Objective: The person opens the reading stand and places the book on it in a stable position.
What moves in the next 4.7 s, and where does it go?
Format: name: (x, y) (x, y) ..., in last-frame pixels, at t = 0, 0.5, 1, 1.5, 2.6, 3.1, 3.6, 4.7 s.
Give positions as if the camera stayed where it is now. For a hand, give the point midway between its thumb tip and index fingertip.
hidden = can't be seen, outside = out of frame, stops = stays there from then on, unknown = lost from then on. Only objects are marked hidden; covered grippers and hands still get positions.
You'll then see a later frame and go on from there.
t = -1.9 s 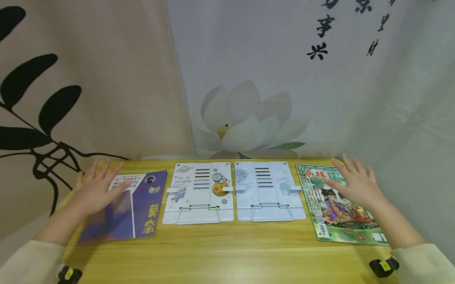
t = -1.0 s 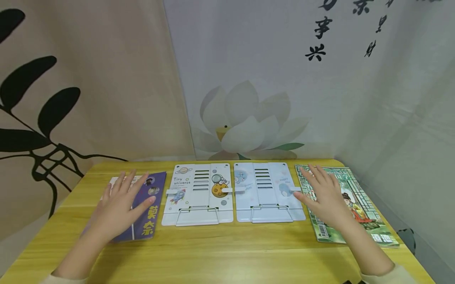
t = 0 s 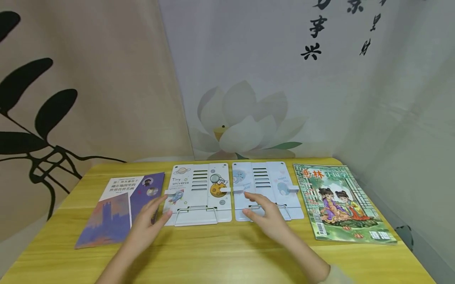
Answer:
left hand: (166, 202) (171, 210) (174, 215) (175, 214) (174, 215) (167, 190) (167, 177) (168, 180)
right hand: (239, 201) (220, 210) (211, 211) (209, 211) (208, 212) (222, 185) (226, 174) (222, 178)

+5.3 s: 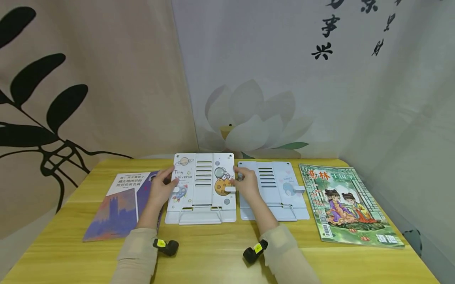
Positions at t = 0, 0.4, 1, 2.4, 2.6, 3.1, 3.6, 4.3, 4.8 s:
white reading stand with astronaut print: (203, 188) (202, 185) (200, 184) (195, 188) (193, 189) (190, 192) (188, 194) stops
left hand: (172, 172) (169, 166) (165, 162) (167, 155) (170, 155) (178, 155) (185, 155) (178, 155) (172, 155)
right hand: (227, 173) (229, 169) (228, 166) (221, 182) (216, 187) (203, 193) (189, 198) (208, 201) (210, 206)

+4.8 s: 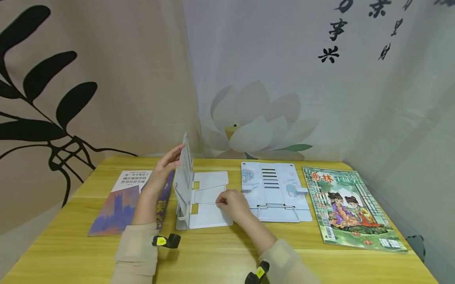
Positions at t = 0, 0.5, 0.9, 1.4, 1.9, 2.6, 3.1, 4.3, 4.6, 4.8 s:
white reading stand with astronaut print: (191, 193) (192, 193) (194, 194) (201, 194) (204, 194) (204, 190) stops
left hand: (178, 153) (182, 153) (189, 153) (211, 156) (215, 158) (204, 136) (210, 138) (196, 143) (188, 145) (182, 146)
right hand: (213, 205) (214, 202) (214, 200) (216, 199) (216, 199) (220, 185) (206, 190) (222, 182) (228, 177) (229, 173)

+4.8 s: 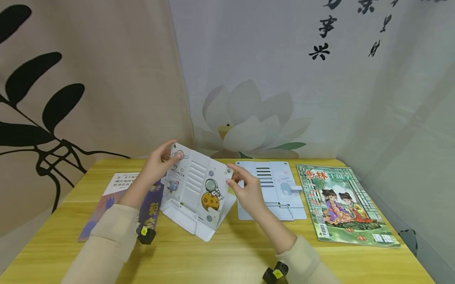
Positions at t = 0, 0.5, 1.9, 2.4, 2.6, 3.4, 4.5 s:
white reading stand with astronaut print: (197, 190) (196, 190) (196, 179) (194, 183) stops
left hand: (174, 147) (167, 153) (159, 155) (131, 168) (120, 175) (84, 191) (98, 200)
right hand: (222, 173) (226, 161) (225, 151) (200, 177) (183, 190) (153, 211) (149, 217)

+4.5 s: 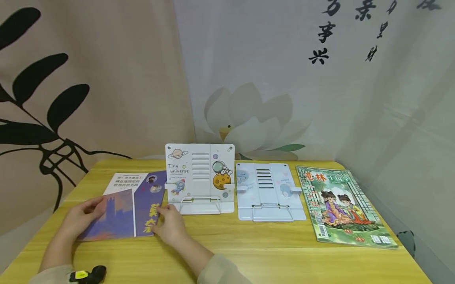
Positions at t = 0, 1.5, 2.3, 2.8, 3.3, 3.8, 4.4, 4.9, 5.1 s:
purple and white art book: (126, 205) (115, 206) (123, 192) (141, 180) (164, 164) (183, 152) (192, 148) (197, 148) (199, 150)
left hand: (100, 200) (80, 204) (82, 189) (100, 176) (125, 163) (145, 152) (156, 146) (163, 148) (165, 149)
right hand: (150, 217) (146, 219) (156, 200) (172, 185) (195, 172) (210, 163) (218, 159) (222, 160) (223, 161)

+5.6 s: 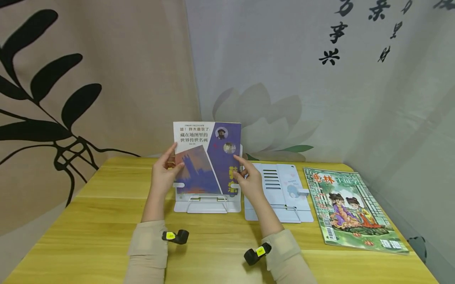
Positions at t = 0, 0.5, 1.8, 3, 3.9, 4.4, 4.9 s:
purple and white art book: (208, 159) (208, 167) stops
left hand: (176, 153) (178, 157) (220, 163) (257, 207) (257, 210) (259, 211) (261, 213)
right hand: (229, 164) (232, 164) (264, 172) (295, 211) (293, 212) (293, 214) (294, 216)

